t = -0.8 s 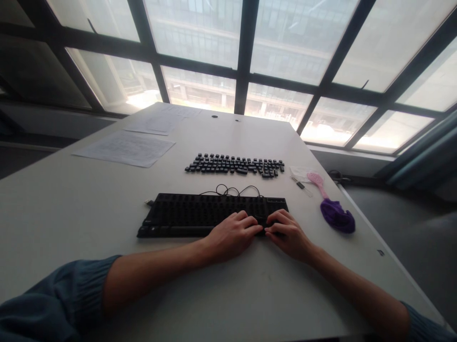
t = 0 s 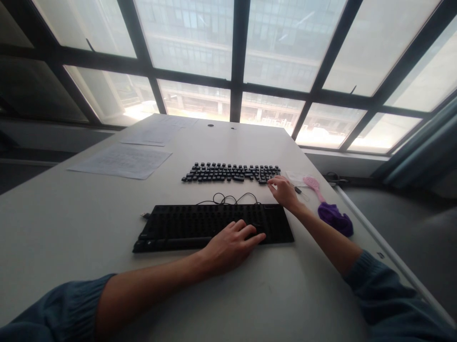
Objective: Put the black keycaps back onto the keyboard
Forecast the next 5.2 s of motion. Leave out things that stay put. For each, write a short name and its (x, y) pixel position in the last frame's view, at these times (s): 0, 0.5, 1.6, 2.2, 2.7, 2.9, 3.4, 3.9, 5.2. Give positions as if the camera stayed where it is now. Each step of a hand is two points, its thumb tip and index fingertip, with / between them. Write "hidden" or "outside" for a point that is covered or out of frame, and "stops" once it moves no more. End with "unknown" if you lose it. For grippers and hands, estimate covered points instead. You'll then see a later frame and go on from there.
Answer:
black keycap: (263, 182) (261, 181) (277, 233) (275, 234) (275, 234) (275, 234) (278, 235) (278, 236) hidden
left hand: (251, 245)/(265, 236) (251, 247)/(265, 237) (251, 245)/(265, 236) (251, 245)/(266, 236) (252, 244)/(266, 237) (258, 244)/(265, 235) (267, 240)/(275, 237) (266, 241)/(273, 238) (253, 245)/(267, 237)
right hand: (270, 185)/(267, 185) (264, 183)/(262, 183) (277, 233)/(275, 234) (279, 235)/(276, 238) (279, 234)/(276, 238) (279, 233)/(276, 237) (280, 234)/(277, 241) (280, 237)/(275, 237) (270, 184)/(269, 184)

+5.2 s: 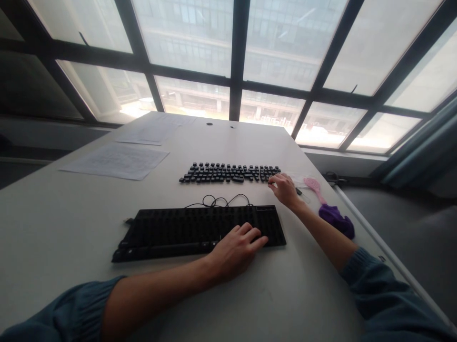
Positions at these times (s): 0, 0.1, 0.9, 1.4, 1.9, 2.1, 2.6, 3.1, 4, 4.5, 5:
black keycap: (270, 183) (271, 191) (276, 236) (276, 237) (279, 235) (277, 235) (277, 234) (278, 234) (278, 236) hidden hidden
left hand: (253, 248)/(267, 240) (254, 249)/(268, 240) (257, 245)/(270, 238) (258, 245)/(271, 238) (270, 245)/(276, 238) (268, 243)/(278, 236) (267, 242)/(279, 238) (268, 239)/(277, 236) (268, 242)/(276, 238) stops
right hand: (270, 185)/(269, 185) (271, 190)/(271, 191) (278, 239)/(276, 238) (279, 235)/(279, 237) (279, 236)/(279, 237) (280, 237)/(279, 232) (280, 236)/(274, 228) (280, 236)/(280, 236) (280, 236)/(282, 241) (280, 188)/(279, 185) (277, 183)/(275, 181)

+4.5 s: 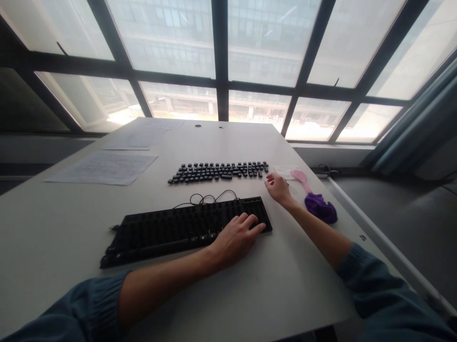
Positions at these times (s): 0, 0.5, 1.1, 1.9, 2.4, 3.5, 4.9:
black keycap: hidden (264, 176) (270, 219) (268, 221) (266, 220) (268, 224) hidden
left hand: (254, 234)/(266, 227) (255, 235)/(265, 227) (254, 234)/(265, 227) (254, 234)/(264, 229) (254, 235)/(264, 228) (253, 235)/(264, 229) (248, 238)/(256, 233)
right hand: (267, 183)/(266, 180) (265, 178)/(263, 176) (270, 224)/(266, 216) (270, 225)/(264, 221) (268, 226)/(268, 228) (268, 195)/(266, 194) (258, 192)/(258, 190)

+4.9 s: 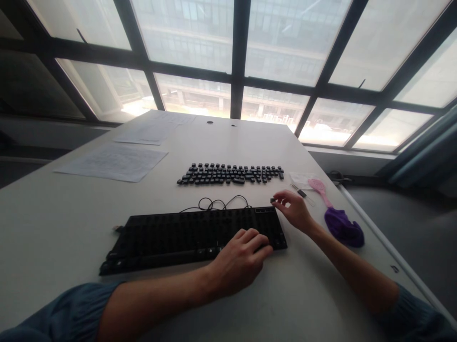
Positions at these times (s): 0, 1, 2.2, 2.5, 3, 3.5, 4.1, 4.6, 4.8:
black keycap: (273, 201) (275, 231) (277, 236) (277, 234) hidden hidden hidden hidden hidden
black keycap: hidden hidden hidden hidden hidden hidden (270, 187) (271, 231) (271, 232)
left hand: (262, 255)/(272, 251) (264, 247)/(272, 241) (274, 248)/(276, 235) (273, 247)/(276, 235) (262, 194)/(263, 194) (266, 182)/(265, 181) (270, 190)/(271, 187) (270, 232)/(270, 232) (270, 234)/(270, 234)
right hand: (274, 202)/(274, 199) (278, 232)/(278, 235) (282, 238)/(280, 243) (281, 237)/(276, 238) stops

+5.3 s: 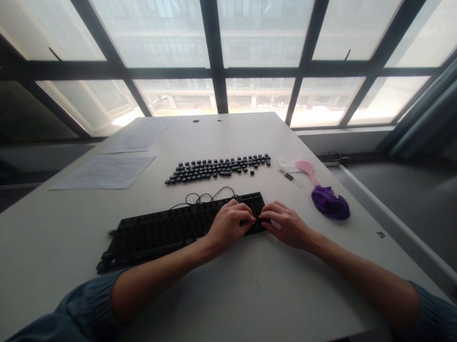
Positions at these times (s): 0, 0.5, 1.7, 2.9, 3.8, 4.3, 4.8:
left hand: (254, 222)/(256, 224) (254, 220)/(256, 222) (253, 217)/(255, 216) (260, 223)/(254, 227) (244, 170)/(245, 169) stops

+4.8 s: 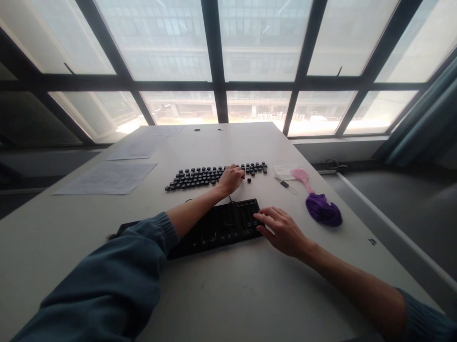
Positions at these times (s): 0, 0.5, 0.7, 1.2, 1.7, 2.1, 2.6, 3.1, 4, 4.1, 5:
black keycap: (243, 177) (244, 221) (245, 225) (245, 227) (244, 227) (244, 226) (245, 227) (244, 224) (243, 227) (244, 227) hidden
left hand: (242, 178)/(244, 179) (241, 222)/(244, 220) (242, 228)/(245, 226) (245, 227)/(249, 229) (245, 228)/(248, 231) (244, 228)/(247, 229) (243, 228)/(248, 228) (242, 226)/(245, 226) (243, 228)/(247, 231) (244, 230)/(247, 232) (247, 231)/(246, 232)
right hand: (259, 227)/(253, 219) (256, 230)/(249, 220) (254, 234)/(246, 222) (252, 236)/(244, 224) (252, 237)/(243, 226) (251, 237)/(243, 225) (255, 230)/(247, 220) (255, 231)/(245, 224) (252, 236)/(242, 226) (252, 235)/(243, 226) (257, 216)/(253, 211)

